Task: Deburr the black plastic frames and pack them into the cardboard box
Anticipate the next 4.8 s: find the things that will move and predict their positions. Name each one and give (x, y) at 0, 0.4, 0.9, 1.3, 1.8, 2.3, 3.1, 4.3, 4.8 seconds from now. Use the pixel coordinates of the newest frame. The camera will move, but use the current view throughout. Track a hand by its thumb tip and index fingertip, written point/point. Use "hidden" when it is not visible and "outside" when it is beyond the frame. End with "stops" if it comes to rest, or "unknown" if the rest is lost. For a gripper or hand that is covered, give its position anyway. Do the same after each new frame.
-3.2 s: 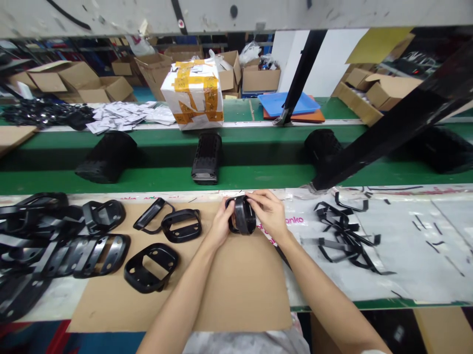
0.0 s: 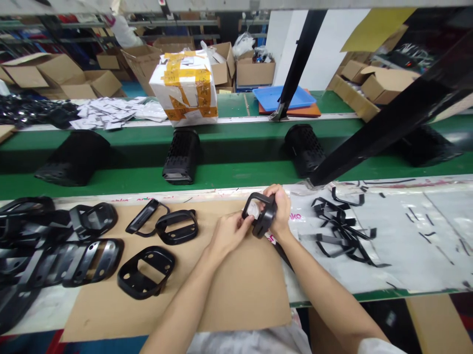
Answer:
black plastic frame with handle: (260, 213) (257, 221) (230, 215) (239, 233) (242, 219) (236, 210) (238, 211) (241, 211) (231, 209)
mallet with white wrapped head: (273, 242) (273, 242) (273, 242) (275, 239) (280, 264) (262, 249) (256, 246) (251, 250) (272, 244)
left hand: (252, 217)/(244, 228) (250, 216)/(247, 228) (226, 207)/(225, 212) (225, 225)/(228, 218) (230, 219)/(226, 224) (226, 212)/(222, 217) (224, 213)/(223, 213) (225, 214)/(224, 214) (227, 213)/(227, 224)
right hand: (279, 191)/(266, 201) (269, 201)/(264, 209) (268, 237)/(269, 222) (280, 245)/(280, 249) (285, 273)/(277, 275) (268, 258)/(260, 245) (264, 261)/(261, 240) (265, 268)/(265, 242) (266, 260)/(271, 239)

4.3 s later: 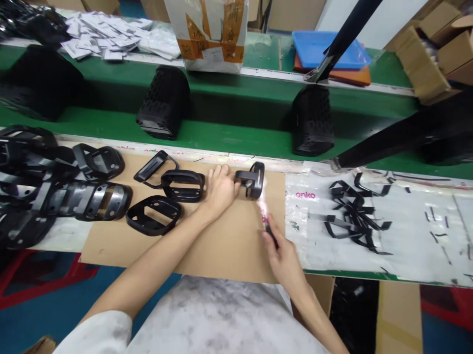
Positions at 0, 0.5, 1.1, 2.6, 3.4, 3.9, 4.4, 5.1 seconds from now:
black plastic frame with handle: (252, 181) (244, 176) (264, 200) (253, 188) stops
mallet with white wrapped head: (265, 218) (296, 216) (314, 208) (276, 166) (273, 206) (272, 222) (272, 221) (277, 223)
left hand: (236, 181)/(234, 181) (239, 180)/(237, 191) (251, 229)/(249, 221) (239, 184)/(234, 185) (237, 186)/(234, 186) (239, 185)/(242, 171) (239, 184)/(243, 165) (239, 184)/(244, 165)
right hand: (271, 236)/(274, 213) (276, 229)/(282, 212) (273, 225)/(278, 229) (260, 178)/(270, 187) unknown

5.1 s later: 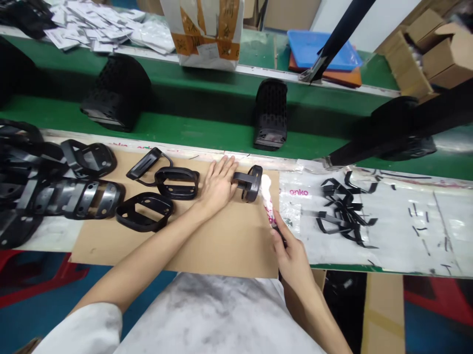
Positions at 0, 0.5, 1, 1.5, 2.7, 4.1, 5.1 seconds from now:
black plastic frame with handle: (249, 183) (249, 180) (256, 189) (285, 193) (185, 214) hidden hidden
black plastic frame with holes: (177, 183) (177, 183) (177, 183) (177, 183) (177, 183) (177, 183) (225, 206)
left hand: (235, 180)/(240, 161) (235, 179)/(240, 162) (237, 180)/(243, 179) (271, 198)/(266, 201) (144, 211)/(163, 204) (163, 197)/(160, 167) (227, 175)/(223, 175)
right hand: (272, 230)/(273, 210) (268, 228)/(266, 211) (275, 226)/(273, 208) (267, 225)/(291, 165) (252, 214)/(247, 200) (271, 197)/(262, 197) (406, 168)/(404, 177)

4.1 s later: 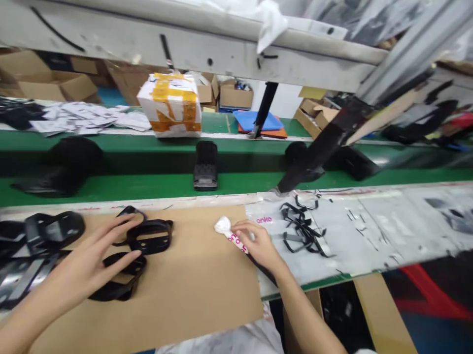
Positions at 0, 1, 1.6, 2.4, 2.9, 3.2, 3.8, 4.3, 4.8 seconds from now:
black plastic frame with holes: (150, 236) (197, 246) (206, 206) (202, 212) (203, 214) (213, 224) (223, 227) (230, 229) (226, 229)
black U-shaped handle strip: hidden (312, 195) (203, 204) (200, 211) (208, 214) (208, 223) (211, 228) stops
left hand: (137, 252)/(136, 224) (194, 218)/(193, 219) (190, 193)/(200, 195) (191, 197)/(202, 205) (194, 197)/(204, 204) (205, 203)/(212, 214) (212, 209)/(213, 216) (213, 209)/(215, 218) (212, 205)/(216, 219)
right hand: (237, 230)/(231, 231) (314, 190)/(317, 195) (215, 216)/(207, 215) (208, 229)/(196, 226) (212, 223)/(213, 209) (220, 210)/(217, 202) (225, 209)/(220, 212) (223, 209)/(225, 215) (224, 211)/(224, 215)

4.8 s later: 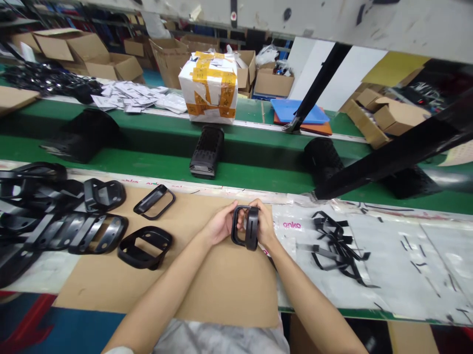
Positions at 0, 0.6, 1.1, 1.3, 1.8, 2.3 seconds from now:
black plastic frame with holes: (251, 227) (250, 226) (247, 227) (246, 231) (262, 222) (268, 218)
black U-shaped handle strip: (236, 224) (237, 223) (236, 225) (234, 226) (250, 211) (254, 207)
left hand: (239, 199)/(242, 214) (243, 203)/(244, 214) (244, 205)/(243, 214) (240, 200)/(239, 216) (248, 211)/(248, 220) (251, 219)/(246, 220)
right hand: (251, 207)/(249, 211) (256, 207)/(252, 210) (254, 210)/(251, 212) (251, 213)/(248, 216) (269, 205)/(263, 209) (277, 205)/(270, 204)

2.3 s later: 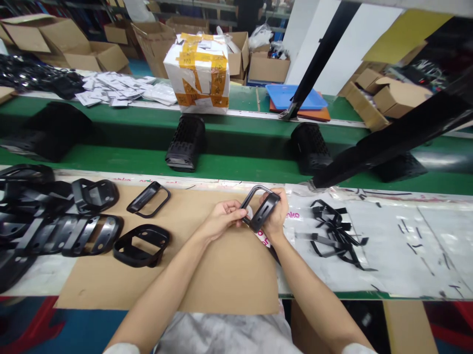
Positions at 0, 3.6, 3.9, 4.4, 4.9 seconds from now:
black plastic frame with holes: (265, 210) (260, 195) (260, 195) (246, 199) (245, 200)
black U-shaped handle strip: (251, 200) (242, 191) (241, 192) (231, 197) (229, 198)
left hand: (248, 212)/(243, 213) (241, 203)/(244, 203) (242, 203)/(244, 199) (231, 192)/(231, 188) (229, 193)/(227, 192)

